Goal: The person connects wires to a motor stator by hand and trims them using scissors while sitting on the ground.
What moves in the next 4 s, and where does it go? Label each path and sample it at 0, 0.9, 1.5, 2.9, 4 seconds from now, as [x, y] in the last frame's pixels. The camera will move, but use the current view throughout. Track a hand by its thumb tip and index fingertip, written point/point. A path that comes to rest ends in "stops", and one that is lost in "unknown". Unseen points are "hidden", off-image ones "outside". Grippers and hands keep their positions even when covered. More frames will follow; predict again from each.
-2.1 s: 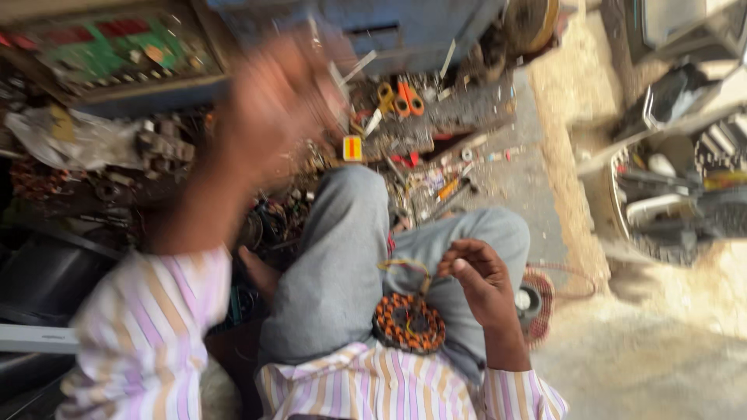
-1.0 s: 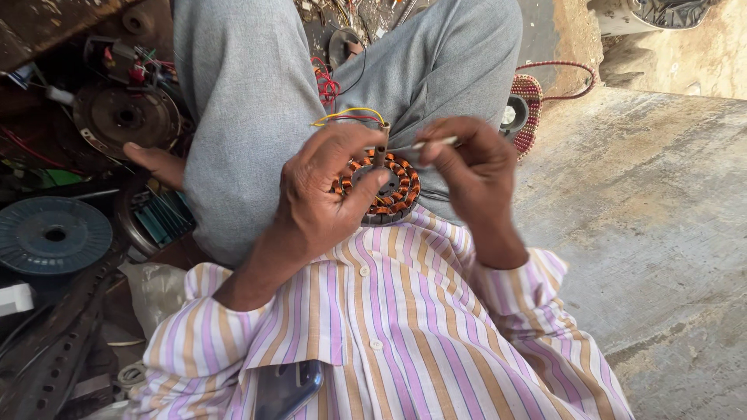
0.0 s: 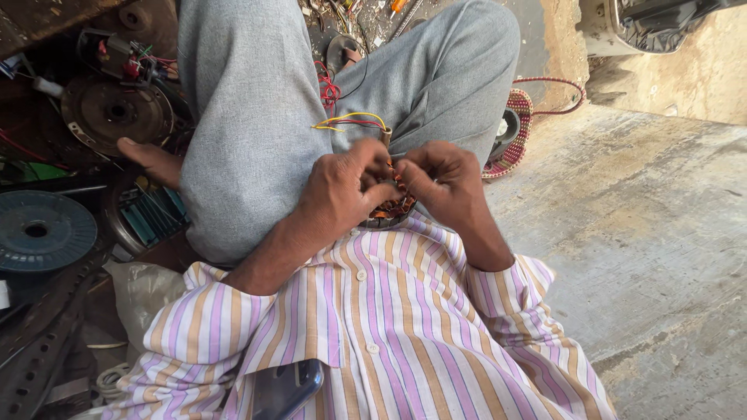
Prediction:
left hand: [396, 187]/[383, 159] [387, 166]/[386, 153] [384, 172]/[381, 161] [385, 174]/[381, 168] [388, 187]/[377, 152]
right hand: [400, 170]/[401, 172] [404, 167]/[408, 153] [403, 169]/[402, 160] [400, 165]/[399, 154] [404, 185]/[401, 179]

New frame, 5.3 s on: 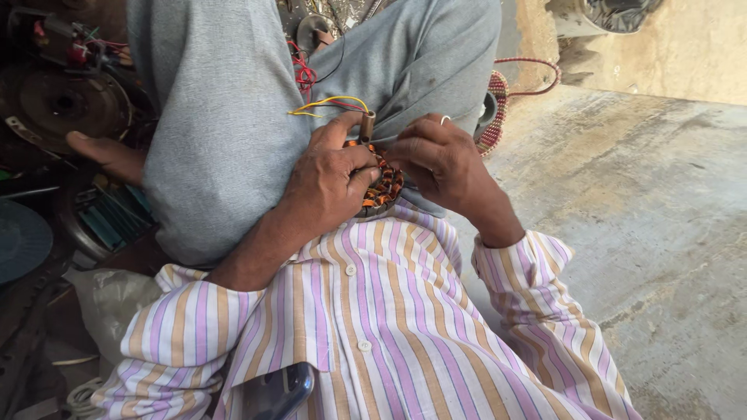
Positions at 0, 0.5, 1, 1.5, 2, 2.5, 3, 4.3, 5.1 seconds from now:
left hand: [376, 174]/[374, 165] [371, 165]/[363, 164] [378, 171]/[357, 174] [376, 171]/[361, 172] [360, 171]/[370, 174] [374, 185]/[363, 184] [388, 182]/[382, 174] [378, 179]/[373, 172] [389, 188]/[380, 177]
right hand: [393, 170]/[393, 156] [391, 184]/[383, 173] [423, 84]/[437, 68] [687, 35]/[680, 41] [416, 175]/[409, 156] [400, 177]/[411, 173] [407, 187]/[411, 178] [397, 183]/[387, 167] [400, 187]/[400, 174]

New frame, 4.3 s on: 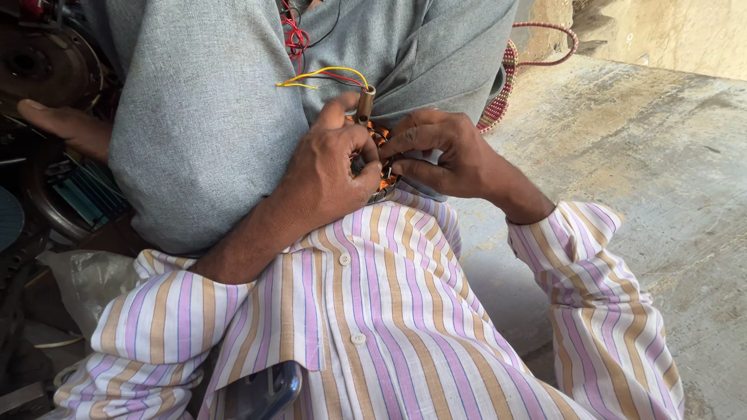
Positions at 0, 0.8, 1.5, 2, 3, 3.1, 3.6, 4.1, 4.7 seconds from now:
left hand: [373, 167]/[368, 159] [385, 177]/[375, 165] [385, 174]/[369, 163] [384, 172]/[370, 161] [353, 125]/[349, 96] [343, 122]/[344, 98] [379, 158]/[377, 150] [371, 162]/[369, 165] [381, 168]/[371, 163]
right hand: [394, 172]/[383, 155] [397, 177]/[397, 163] [398, 172]/[392, 158] [402, 146]/[405, 136] [406, 169]/[393, 154] [407, 172]/[394, 158] [400, 169]/[404, 161] [396, 178]/[395, 160] [389, 157]/[394, 170]

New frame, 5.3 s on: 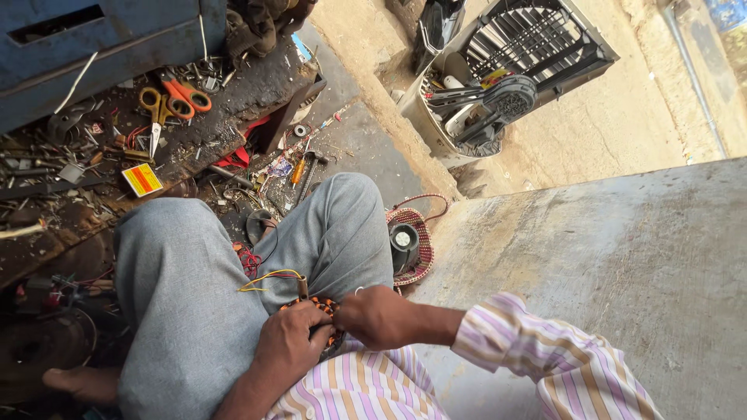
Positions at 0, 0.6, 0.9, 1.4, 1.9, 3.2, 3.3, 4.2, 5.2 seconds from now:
right hand: [351, 329]/[343, 320] [346, 333]/[341, 323] [332, 310]/[342, 315] [347, 328]/[337, 318] [348, 326]/[331, 307] [343, 328]/[337, 313] [341, 326]/[337, 313] [340, 319]/[332, 304] [344, 303]/[341, 309]

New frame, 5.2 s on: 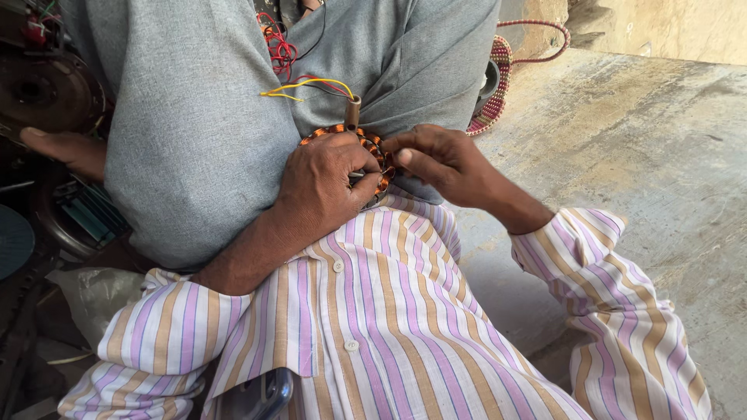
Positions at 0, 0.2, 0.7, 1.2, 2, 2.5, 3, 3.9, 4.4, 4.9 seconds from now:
left hand: [375, 178]/[367, 175] [375, 177]/[368, 174] [377, 177]/[367, 173] [373, 180]/[366, 171] [367, 180]/[363, 166] [358, 169]/[359, 160] [357, 167]/[361, 161] [354, 165]/[365, 156] [352, 162]/[365, 155] [356, 164]/[368, 161]
right hand: [400, 157]/[392, 161] [399, 170]/[386, 168] [394, 176]/[386, 167] [382, 182]/[386, 168] [385, 183]/[381, 167] [382, 178]/[386, 161] [389, 180]/[371, 163] [376, 178]/[375, 172] [378, 175]/[379, 170] [383, 175]/[381, 169]

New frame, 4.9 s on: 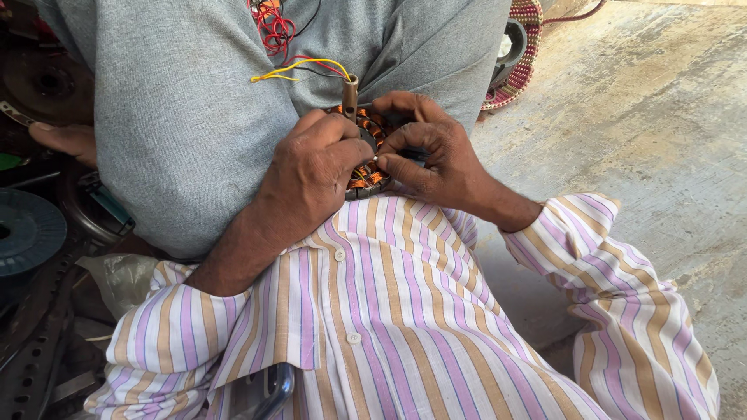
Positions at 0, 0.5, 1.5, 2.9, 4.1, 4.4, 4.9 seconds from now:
motor stator with copper coils and wires: [355, 153] [357, 153] [356, 156] [351, 153] [124, 87] [139, 93] [140, 97]
left hand: [354, 155]/[367, 151] [361, 157]/[371, 155] [342, 147]/[344, 120] [366, 189]/[363, 166] [104, 104]/[68, 96] [134, 122]/[99, 115] [151, 142]/[114, 132]
right hand: [383, 166]/[382, 159] [387, 165]/[383, 155] [361, 152]/[357, 147] [381, 152]/[371, 132] [179, 88]/[161, 63] [200, 111]/[175, 68] [218, 115]/[223, 75]

